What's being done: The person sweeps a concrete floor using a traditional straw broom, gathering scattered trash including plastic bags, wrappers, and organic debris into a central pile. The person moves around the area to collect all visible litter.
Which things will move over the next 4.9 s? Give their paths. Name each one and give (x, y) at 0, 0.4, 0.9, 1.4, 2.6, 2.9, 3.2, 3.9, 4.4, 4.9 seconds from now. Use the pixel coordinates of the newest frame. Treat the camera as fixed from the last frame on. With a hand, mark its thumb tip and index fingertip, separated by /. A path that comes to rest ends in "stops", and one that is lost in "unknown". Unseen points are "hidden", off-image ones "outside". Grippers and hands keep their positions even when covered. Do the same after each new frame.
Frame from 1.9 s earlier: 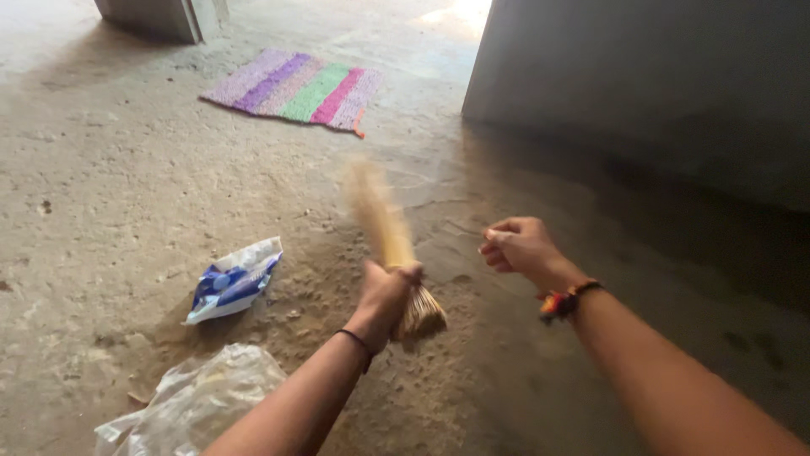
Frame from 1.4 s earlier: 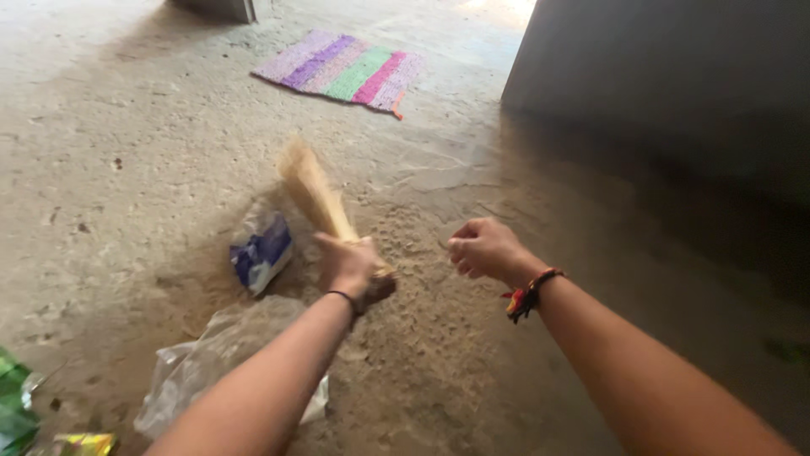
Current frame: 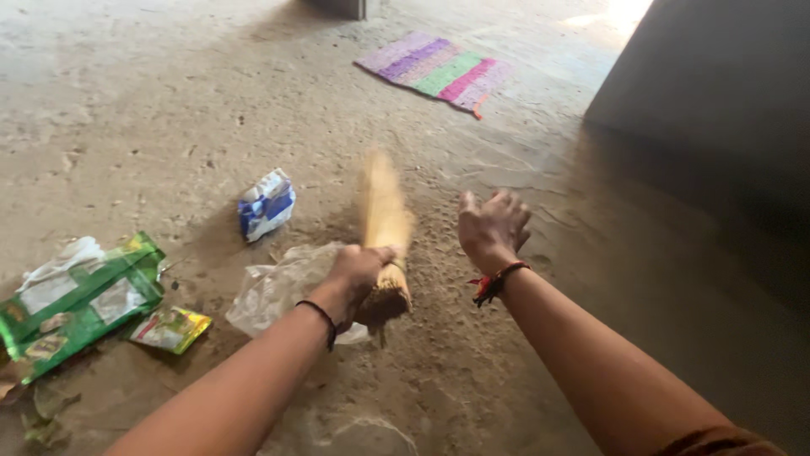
straw hand broom: (386, 234) (385, 290) (409, 316) (336, 245) (224, 206) (244, 245) (249, 358) (257, 357) (195, 145) (233, 147)
blue and white plastic pouch: (266, 205) (266, 205) (266, 205) (266, 205) (177, 138) (117, 139) stops
translucent white plastic bag: (289, 289) (285, 265) (220, 271) (209, 246) (86, 203) outside stops
small yellow-green sachet: (171, 329) (171, 329) (171, 329) (171, 329) (171, 329) (171, 329) (215, 321) (100, 167) stops
left hand: (391, 250)/(392, 265) (357, 307)/(346, 316) (384, 314)/(381, 325) (326, 258)/(324, 264) (225, 233)/(209, 230) (234, 257)/(236, 259) (157, 350)/(202, 326) (191, 363)/(224, 337) (178, 180)/(174, 173) (204, 216)/(215, 220)
right hand: (464, 196)/(496, 197) (453, 193)/(491, 189) (416, 181)/(457, 174) (330, 172)/(370, 144) (279, 195)/(313, 188) (241, 169)/(278, 162) (193, 193)/(235, 195) (239, 183)/(268, 175) (222, 198)/(240, 237) (230, 200)/(241, 208)

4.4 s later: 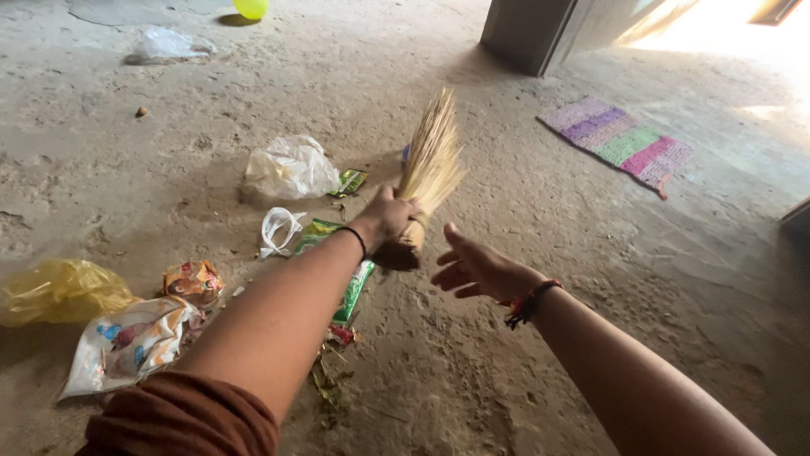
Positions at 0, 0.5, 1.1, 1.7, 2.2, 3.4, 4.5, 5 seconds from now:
straw hand broom: (427, 180) (474, 190) (399, 179) (336, 218) (238, 389) (306, 240) (329, 431) (346, 262)
large green snack packet: (342, 269) (342, 269) (342, 269) (342, 269) (342, 269) (342, 269) (342, 269) (364, 183)
crumpled orange wrapper: (192, 281) (192, 281) (192, 281) (192, 281) (192, 281) (196, 188) (210, 164) (210, 164)
white and orange printed pouch: (130, 345) (130, 345) (130, 345) (130, 345) hidden (125, 217) (149, 201) (149, 201)
long green vegetable stalk: (231, 308) (231, 308) (231, 308) (231, 308) (231, 308) (237, 181) (256, 177) (256, 177)
brownish onion peel: (310, 339) (310, 339) (310, 339) (310, 339) (310, 339) (310, 339) (310, 339) (323, 210)
left hand: (411, 206)/(398, 198) (427, 240)/(424, 243) (328, 255)/(319, 235) (265, 281)/(261, 266) (175, 343)/(181, 318) (98, 359)/(111, 343) (180, 386)/(186, 374) (213, 356)/(220, 341)
right hand: (455, 230)/(442, 262) (463, 233)/(461, 240) (401, 239)/(419, 225) (387, 273)/(400, 247) (300, 399)/(311, 376) (328, 281)/(350, 265) (431, 369)/(441, 358) (421, 305)/(427, 295)

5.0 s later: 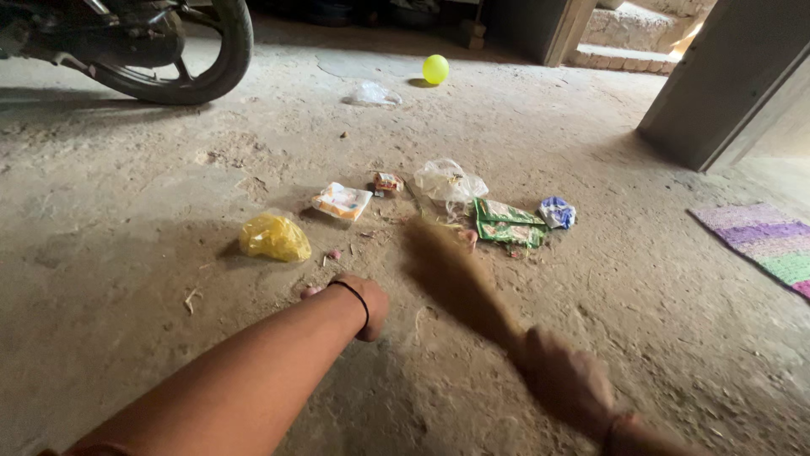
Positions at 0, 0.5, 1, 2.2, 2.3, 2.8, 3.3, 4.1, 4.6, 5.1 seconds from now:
straw hand broom: (468, 291) (498, 264) (468, 331) (464, 314) (492, 280) (488, 305) (466, 260) (404, 321) (450, 339) (400, 365)
left hand: (355, 326)/(359, 319) (349, 330)/(352, 324) (348, 325)/(351, 319) (344, 323)/(346, 315) (346, 322)/(348, 312) (338, 306)/(345, 299) (368, 277)/(373, 250) (369, 302)/(376, 305) (339, 319)/(348, 317) (352, 319)/(361, 319)
right hand: (530, 353)/(537, 347) (528, 311)/(543, 308) (540, 411)/(537, 387) (508, 351)/(524, 354) (507, 322)/(515, 332) (542, 400)/(548, 367) (466, 289)/(476, 317) (399, 365)/(408, 372) (467, 380)/(470, 389) (433, 396)/(427, 407)

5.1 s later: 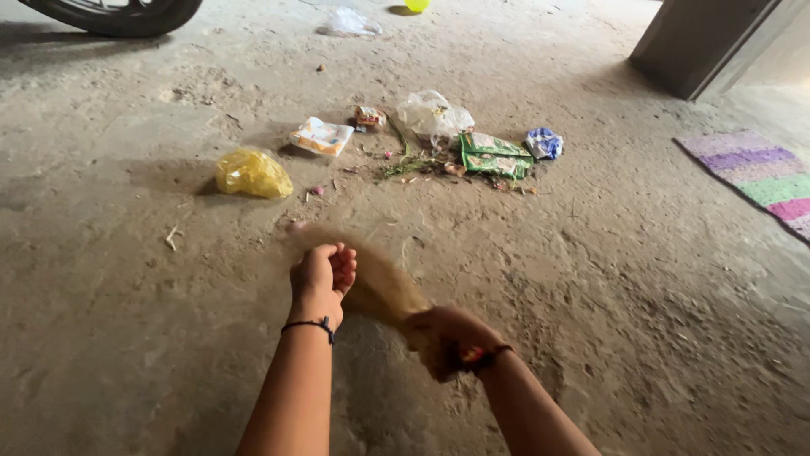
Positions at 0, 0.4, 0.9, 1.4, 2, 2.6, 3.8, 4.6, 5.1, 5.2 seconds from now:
straw hand broom: (380, 291) (390, 218) (316, 258) (302, 274) (369, 257) (252, 184) (272, 288) (404, 376) (395, 302) (393, 338)
yellow plastic bag: (253, 174) (253, 174) (253, 174) (252, 167) (273, 172) stops
left hand: (331, 250)/(339, 249) (391, 260)/(405, 267) (362, 279)/(356, 292) (365, 284)/(362, 294) (387, 281)/(381, 290) (311, 275)/(283, 267) (344, 289)/(341, 304) (335, 243)/(314, 245) (348, 262)/(335, 255) (350, 261)/(336, 256)
right hand: (412, 317)/(408, 327) (414, 258)/(409, 261) (429, 266)/(417, 275) (421, 266)/(411, 272) (427, 277)/(416, 283) (411, 284)/(399, 295) (427, 280)/(420, 301) (481, 390)/(478, 389) (432, 328)/(430, 319) (443, 349)/(439, 346)

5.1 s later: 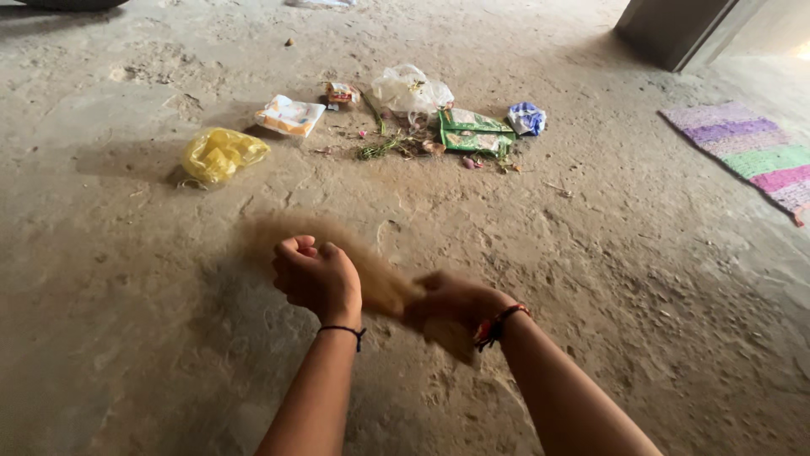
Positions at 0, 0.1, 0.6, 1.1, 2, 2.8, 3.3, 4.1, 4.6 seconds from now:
straw hand broom: (373, 289) (373, 326) (385, 296) (404, 219) (434, 262) (495, 383) (508, 339) (332, 202) (369, 228)
left hand: (323, 249)/(308, 243) (324, 249)/(309, 243) (335, 254)/(324, 247) (404, 249)/(417, 272) (417, 298)/(404, 293) (467, 370)/(461, 368) (492, 328)/(483, 339) (347, 261)/(326, 257) (365, 266)/(352, 270)
right hand: (412, 314)/(411, 305) (424, 335)/(421, 333) (426, 312)/(423, 306) (436, 262)/(420, 269) (553, 208)/(594, 238) (528, 201)/(582, 220) (529, 216)/(579, 233) (478, 225)/(490, 246) (411, 248)/(411, 263)

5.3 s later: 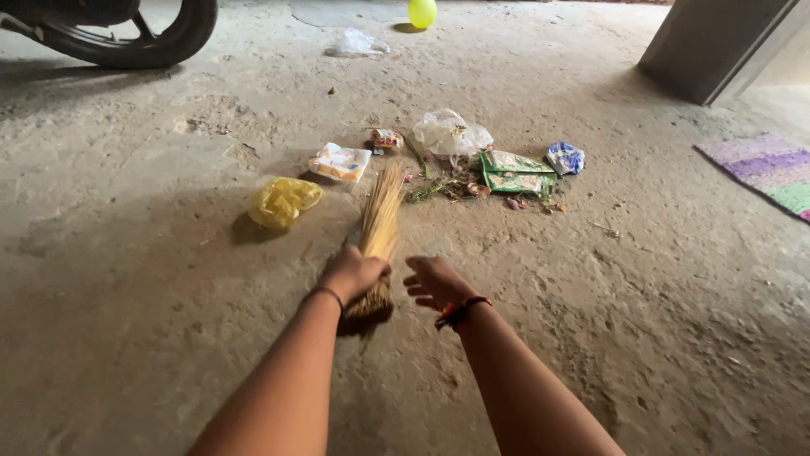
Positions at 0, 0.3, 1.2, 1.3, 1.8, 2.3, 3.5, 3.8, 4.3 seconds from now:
straw hand broom: (380, 234) (300, 198) (148, 223) (137, 223) (37, 218) (253, 242) (125, 234) (184, 332) (167, 256)
yellow plastic bag: (283, 201) (283, 201) (283, 201) (283, 201) (283, 201) (263, 195) (339, 105) stops
left hand: (384, 266)/(368, 268) (305, 229)/(290, 219) (165, 275)/(129, 271) (147, 279)/(109, 272) (37, 297)/outside (250, 259)/(240, 263) (177, 256)/(172, 277) (256, 318)/(256, 336) (208, 264)/(189, 289)
right hand: (409, 258)/(408, 267) (361, 239)/(369, 253) (235, 214)/(253, 205) (225, 230)/(241, 218) (178, 247)/(195, 239) (262, 203)/(269, 200) (255, 206)/(249, 168) (260, 209)/(252, 173) (273, 197)/(267, 158)

